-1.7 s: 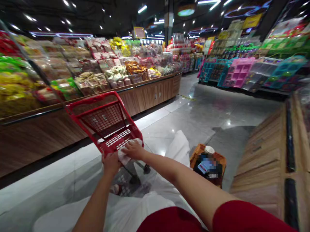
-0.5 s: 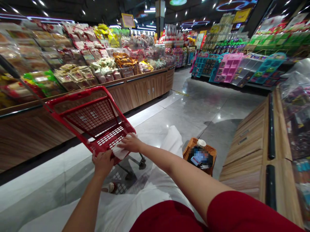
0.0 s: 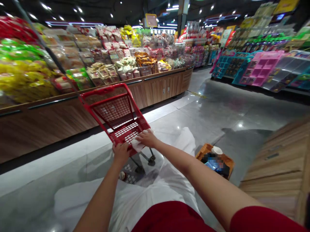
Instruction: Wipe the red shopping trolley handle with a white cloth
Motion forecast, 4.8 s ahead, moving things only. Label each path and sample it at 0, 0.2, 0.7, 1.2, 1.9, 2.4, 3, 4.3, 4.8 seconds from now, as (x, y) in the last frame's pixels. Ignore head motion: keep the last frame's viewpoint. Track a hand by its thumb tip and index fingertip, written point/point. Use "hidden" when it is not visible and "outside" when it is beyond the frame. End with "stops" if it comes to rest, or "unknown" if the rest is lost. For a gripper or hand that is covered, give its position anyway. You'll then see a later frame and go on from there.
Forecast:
white cloth: (139, 143) (143, 139) (144, 139) (145, 139) (143, 140) (145, 139) (144, 140) (146, 140) (143, 137)
left hand: (128, 150)/(130, 147) (130, 150)/(132, 147) (130, 151)/(131, 148) (130, 151)/(131, 148) (130, 151)/(132, 147) (130, 151)/(132, 147) (130, 147)/(131, 146) (117, 136)/(117, 130) (125, 139)/(123, 131)
right hand: (140, 143)/(137, 140) (143, 142)/(139, 138) (145, 140)/(140, 138) (146, 139)/(141, 137) (143, 143)/(139, 139) (146, 140)/(141, 137) (145, 139)/(140, 139) (141, 140)/(137, 134) (134, 136)/(130, 131)

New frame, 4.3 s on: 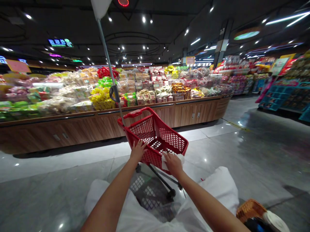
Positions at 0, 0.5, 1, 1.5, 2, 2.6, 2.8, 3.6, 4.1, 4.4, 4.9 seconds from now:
red shopping trolley: (156, 140) (153, 143) (152, 144) (156, 147) (157, 146) (157, 146) (158, 146) (161, 145) (161, 145) (161, 145) (165, 145)
white cloth: (171, 162) (168, 157) (179, 157) (156, 152) (170, 152) (175, 151) (159, 151) (159, 151) (161, 151) (162, 151) (144, 148)
left hand: (146, 149)/(147, 143) (152, 153)/(152, 145) (137, 144)/(137, 142) (144, 149)/(142, 148) (150, 147)/(147, 147) (151, 146)/(149, 147) (152, 146)/(149, 147) (152, 146)/(152, 147) (153, 145)/(152, 146) (140, 148)/(145, 146) (133, 135)/(135, 136)
right hand: (165, 160)/(163, 152) (160, 153)/(158, 147) (179, 158)/(177, 152) (152, 151)/(149, 147) (165, 152)/(162, 144) (175, 151)/(175, 143) (160, 151)/(157, 143) (158, 149)/(154, 144) (160, 151)/(157, 144) (163, 150)/(160, 146) (142, 147)/(141, 138)

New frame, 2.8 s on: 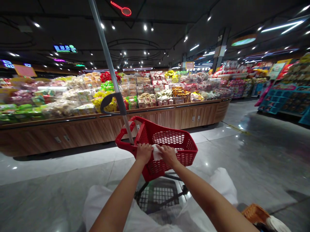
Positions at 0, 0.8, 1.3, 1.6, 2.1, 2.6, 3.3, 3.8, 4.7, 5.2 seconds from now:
red shopping trolley: (159, 148) (162, 148) (162, 147) (162, 147) (166, 147) (169, 144) (169, 139) (167, 136) (167, 139) (157, 141)
white cloth: (160, 153) (160, 153) (162, 153) (163, 154) (145, 150) (155, 145) (167, 140) (172, 137) (174, 137) (170, 138)
left hand: (153, 148)/(151, 149) (153, 148)/(153, 149) (154, 147)/(153, 148) (142, 150)/(147, 148) (135, 137)/(137, 138) unknown
right hand: (161, 153)/(158, 145) (159, 152)/(155, 146) (161, 153)/(159, 146) (164, 152)/(161, 148) (143, 149)/(143, 141) (154, 146)/(151, 140) (169, 138)/(166, 131) (167, 132)/(168, 131) (165, 132)/(166, 127) (166, 136)/(163, 130)

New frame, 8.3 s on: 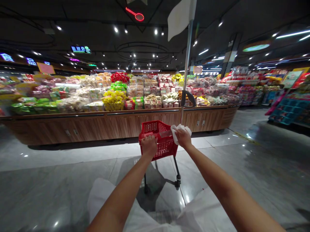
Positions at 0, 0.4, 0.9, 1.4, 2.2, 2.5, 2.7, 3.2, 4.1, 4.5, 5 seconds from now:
red shopping trolley: (161, 140) (160, 140) (161, 140) (155, 139) (151, 144) (156, 144) (159, 145) (163, 145) (166, 145) stops
white cloth: (179, 133) (167, 134) (164, 137) (177, 134) (170, 140) (181, 137) (169, 148) (188, 140) (170, 152) (188, 144) (159, 158)
left hand: (156, 138)/(154, 139) (157, 142)/(154, 140) (147, 138)/(149, 139) (167, 144)/(168, 136) (150, 154)/(152, 144) (144, 156)/(149, 147) (150, 160)/(154, 149) (147, 158)/(146, 157) (154, 161)/(152, 158) (152, 161)/(151, 159) (149, 162)/(150, 160)
right hand: (176, 131)/(174, 127) (163, 137)/(160, 132) (154, 140)/(151, 135) (172, 135)/(169, 136) (162, 143)/(159, 138) (174, 141)/(171, 137) (162, 151)/(160, 147) (181, 145)/(179, 140) (164, 155)/(162, 152) (184, 145)/(180, 143) (155, 159)/(152, 156)

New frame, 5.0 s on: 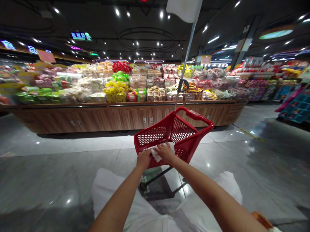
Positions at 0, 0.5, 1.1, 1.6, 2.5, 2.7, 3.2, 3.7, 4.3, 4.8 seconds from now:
white cloth: (161, 151) (166, 150) (169, 149) (177, 147) (185, 141) (165, 150) (175, 146) (179, 147) (165, 155) (179, 153)
left hand: (151, 156)/(152, 153) (154, 155)/(154, 152) (155, 156)/(154, 153) (153, 155)/(153, 153) (153, 153)/(154, 151) (153, 154)/(155, 152) (154, 153)/(155, 152) (156, 161)/(156, 154) (156, 159)/(155, 157) (157, 158)/(158, 147)
right hand: (157, 153)/(153, 150) (168, 150)/(165, 141) (172, 150)/(166, 143) (176, 145)/(174, 143) (181, 144)/(178, 139) (162, 151)/(159, 147) (172, 148)/(170, 143) (179, 146)/(175, 143) (162, 159)/(158, 157) (173, 161)/(170, 154)

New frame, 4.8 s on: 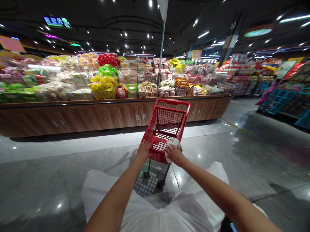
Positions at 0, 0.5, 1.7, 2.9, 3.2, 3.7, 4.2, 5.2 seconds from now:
red shopping trolley: (165, 132) (158, 131) (156, 132) (159, 132) stops
white cloth: (172, 148) (159, 150) (160, 153) (164, 153) (169, 153) (164, 153) (165, 153) (167, 154)
left hand: (151, 154)/(151, 144) (148, 157)/(146, 148) (149, 158)/(149, 149) (151, 164)/(152, 149) (147, 163)/(151, 150) (148, 163)/(152, 150) (152, 164)/(154, 149) (170, 159)/(168, 148)
right hand: (167, 156)/(163, 150) (156, 153)/(154, 148) (154, 154)/(151, 148) (159, 153)/(157, 149) (168, 153)/(163, 149) (163, 154)/(160, 151) (158, 153)/(155, 149) (170, 159)/(167, 147)

